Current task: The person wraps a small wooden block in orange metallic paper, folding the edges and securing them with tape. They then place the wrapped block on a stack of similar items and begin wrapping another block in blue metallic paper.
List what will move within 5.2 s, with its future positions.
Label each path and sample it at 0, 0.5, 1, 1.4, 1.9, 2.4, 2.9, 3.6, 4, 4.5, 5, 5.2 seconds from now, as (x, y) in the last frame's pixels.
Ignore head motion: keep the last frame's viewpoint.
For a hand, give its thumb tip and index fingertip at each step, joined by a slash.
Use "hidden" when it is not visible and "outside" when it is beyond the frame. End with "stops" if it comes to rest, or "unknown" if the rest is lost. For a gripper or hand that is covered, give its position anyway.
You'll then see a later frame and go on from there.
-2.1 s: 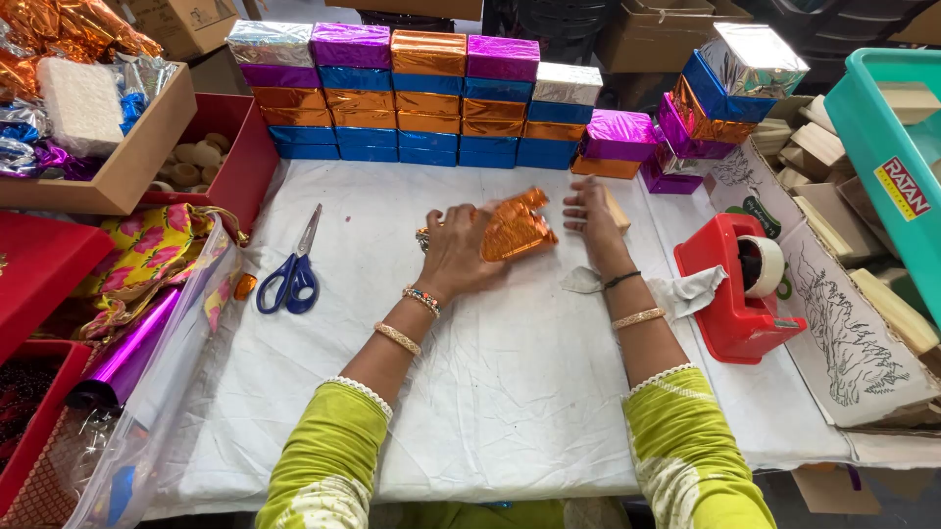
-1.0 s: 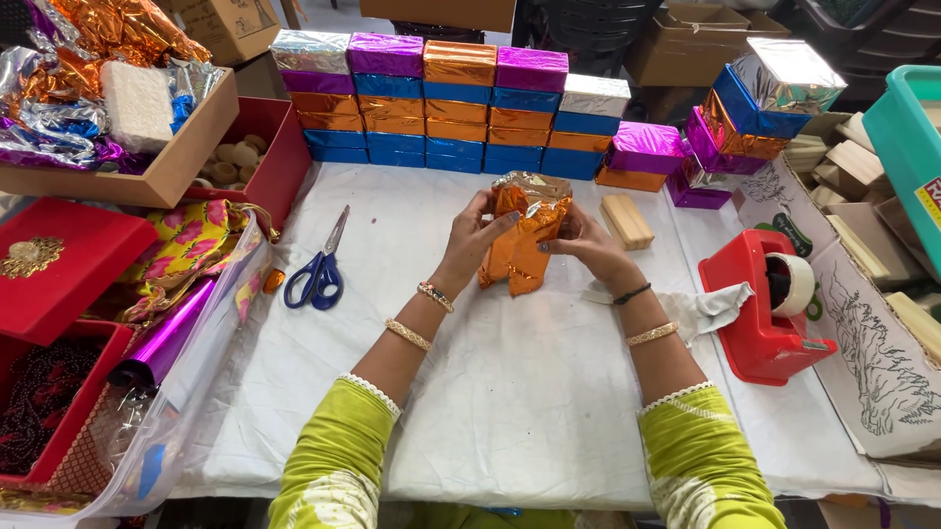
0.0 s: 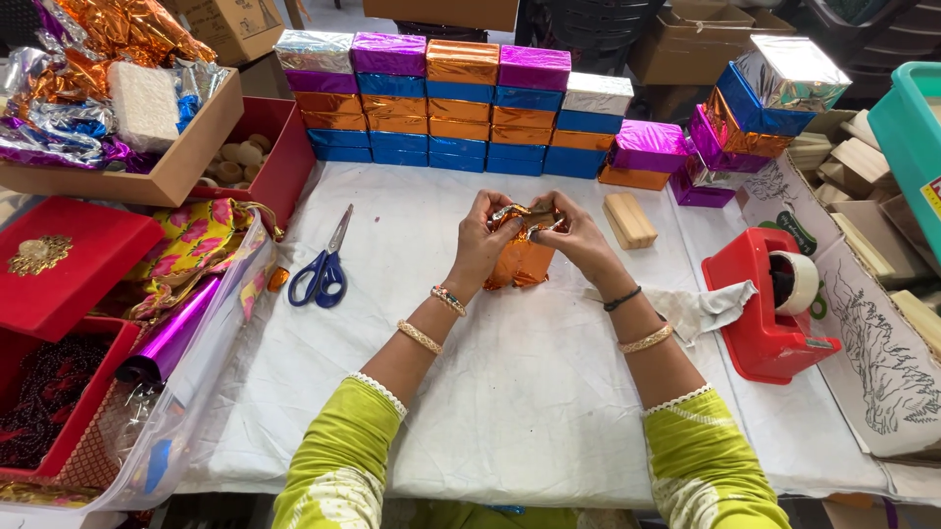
left hand: (520, 219)/(510, 206) (521, 220)/(512, 206) (522, 220)/(512, 204) (522, 220)/(511, 203) (527, 223)/(514, 204) (523, 224)/(509, 202) (530, 221)/(515, 200) (528, 214)/(515, 195) (515, 214)/(507, 193) (524, 226)/(520, 216) stops
right hand: (533, 235)/(533, 210) (535, 227)/(533, 217) (557, 208)/(556, 201) (531, 232)/(543, 225) (541, 201)/(546, 202) (531, 233)/(537, 223) (532, 235)/(531, 219) (532, 215)/(544, 202) (540, 232)/(544, 193) (540, 221)/(545, 198) (551, 232)/(549, 213) (545, 236)/(548, 220)

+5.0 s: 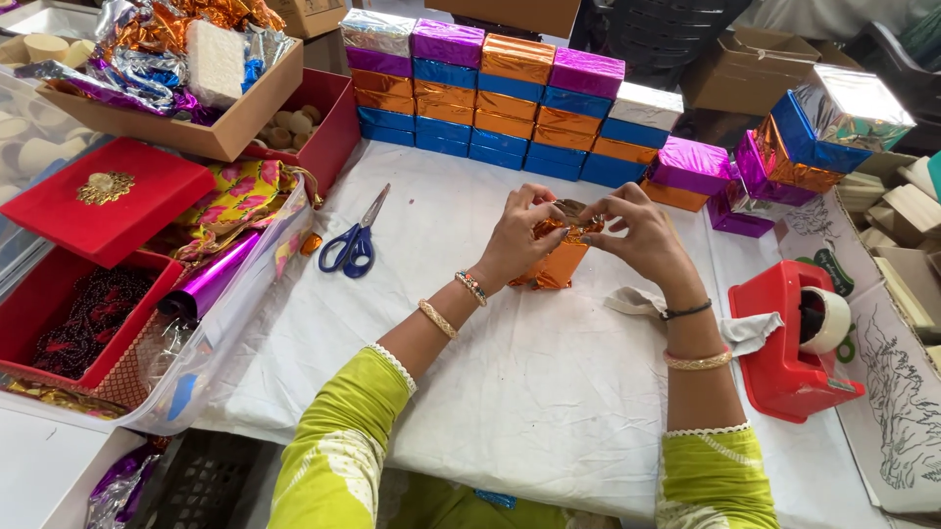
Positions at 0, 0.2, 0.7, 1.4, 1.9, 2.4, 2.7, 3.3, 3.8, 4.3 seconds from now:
left hand: (564, 233)/(559, 225) (561, 229)/(557, 223) (576, 234)/(565, 227) (564, 221)/(554, 219) (554, 236)/(558, 192) (556, 235)/(553, 221) (561, 232)/(558, 219) (566, 228)/(556, 192) (564, 228)/(566, 198) (561, 226)/(562, 200)
right hand: (583, 238)/(584, 220) (576, 242)/(582, 226) (580, 228)/(585, 225) (574, 240)/(581, 236) (575, 228)/(584, 223) (565, 230)/(566, 224) (563, 227)/(568, 221) (586, 208)/(598, 195) (608, 192)/(621, 187) (576, 223)/(585, 208)

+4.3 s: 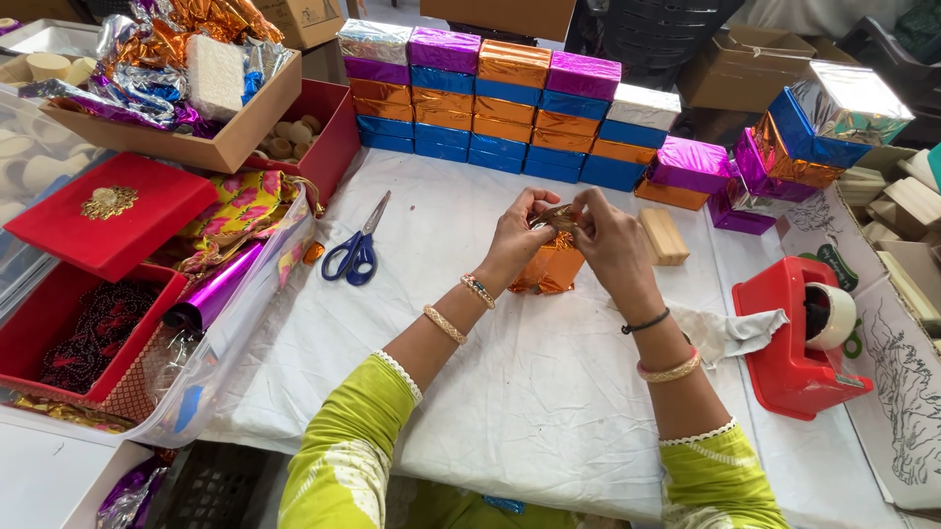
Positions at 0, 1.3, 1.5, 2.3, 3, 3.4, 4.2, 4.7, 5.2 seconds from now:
left hand: (557, 228)/(558, 202) (544, 224)/(527, 217) (545, 201)/(535, 198) (540, 226)/(523, 222) (557, 227)/(549, 223) (559, 231)/(553, 228) (560, 222)/(558, 202) (556, 218)/(559, 200) (564, 229)/(565, 200)
right hand: (572, 224)/(580, 209) (571, 248)/(556, 236) (572, 250)/(556, 237) (571, 245)/(558, 238) (576, 239)/(562, 231) (576, 231)/(577, 220) (587, 233)/(572, 216) stops

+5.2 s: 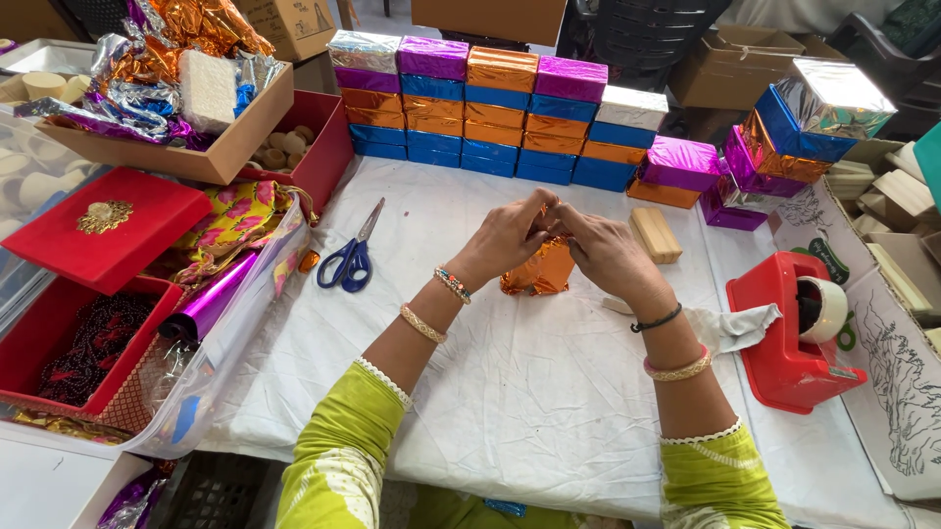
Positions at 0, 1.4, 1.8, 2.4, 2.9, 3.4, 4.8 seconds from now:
left hand: (551, 232)/(551, 203) (535, 229)/(535, 199) (540, 220)/(531, 197) (541, 223)/(532, 195) (543, 225)/(535, 201) (541, 224)/(542, 211) (538, 245)/(537, 244)
right hand: (572, 241)/(556, 219) (561, 225)/(562, 208) (565, 225)/(562, 209) (563, 224)/(563, 213) (564, 224)/(563, 217) (563, 223)/(561, 216) (559, 259)/(564, 243)

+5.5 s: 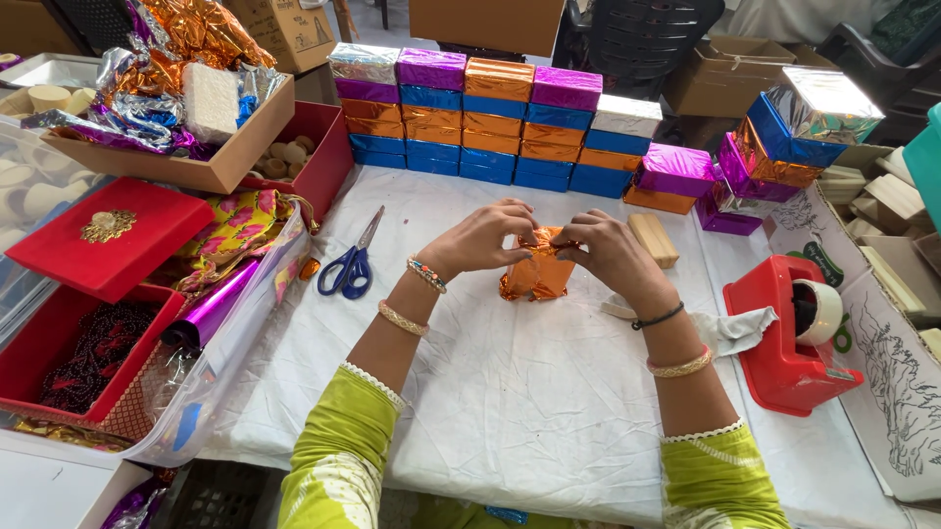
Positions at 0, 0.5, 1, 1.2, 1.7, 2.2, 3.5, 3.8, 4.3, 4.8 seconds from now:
left hand: (527, 256)/(528, 243) (542, 248)/(545, 215) (543, 234)/(541, 220) (542, 231)/(541, 222) (540, 229)/(540, 224) (516, 214)/(520, 210) (533, 240)/(515, 228) (534, 235)/(525, 232) (541, 239)/(537, 235) (541, 238)/(539, 234)
right hand: (556, 258)/(558, 246) (557, 241)/(556, 221) (564, 225)/(562, 216) (571, 225)/(572, 214) (554, 264)/(548, 244) (561, 254)/(553, 240) (561, 259)/(556, 246) (561, 258)/(553, 245) (563, 259)/(555, 246) (563, 259)/(553, 238)

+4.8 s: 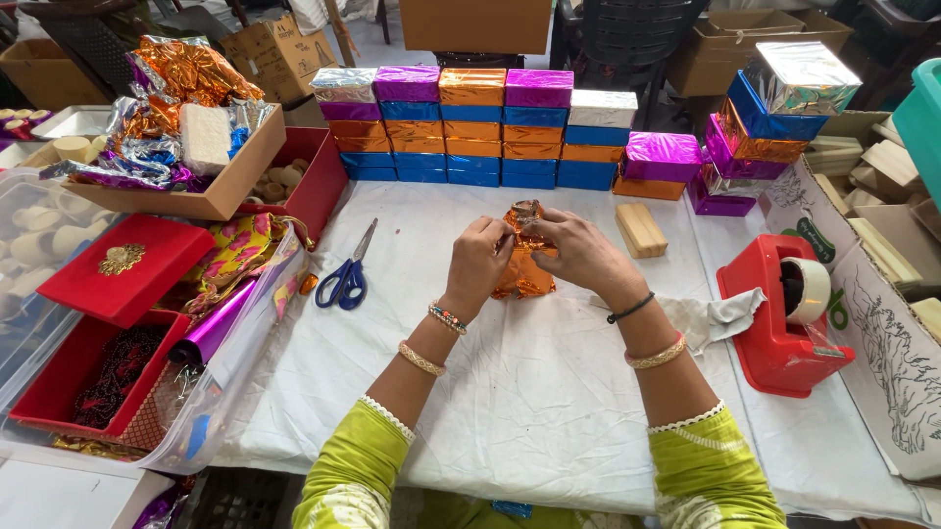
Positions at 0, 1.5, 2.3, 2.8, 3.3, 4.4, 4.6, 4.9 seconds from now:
left hand: (512, 236)/(510, 232) (509, 267)/(511, 238) (523, 273)/(525, 238) stops
right hand: (533, 255)/(523, 235) (541, 243)/(516, 231) (530, 248)/(533, 221) (531, 236)/(538, 219) (528, 237)/(534, 215) (540, 240)/(525, 202) (542, 244)/(516, 191) (560, 214)/(550, 196)

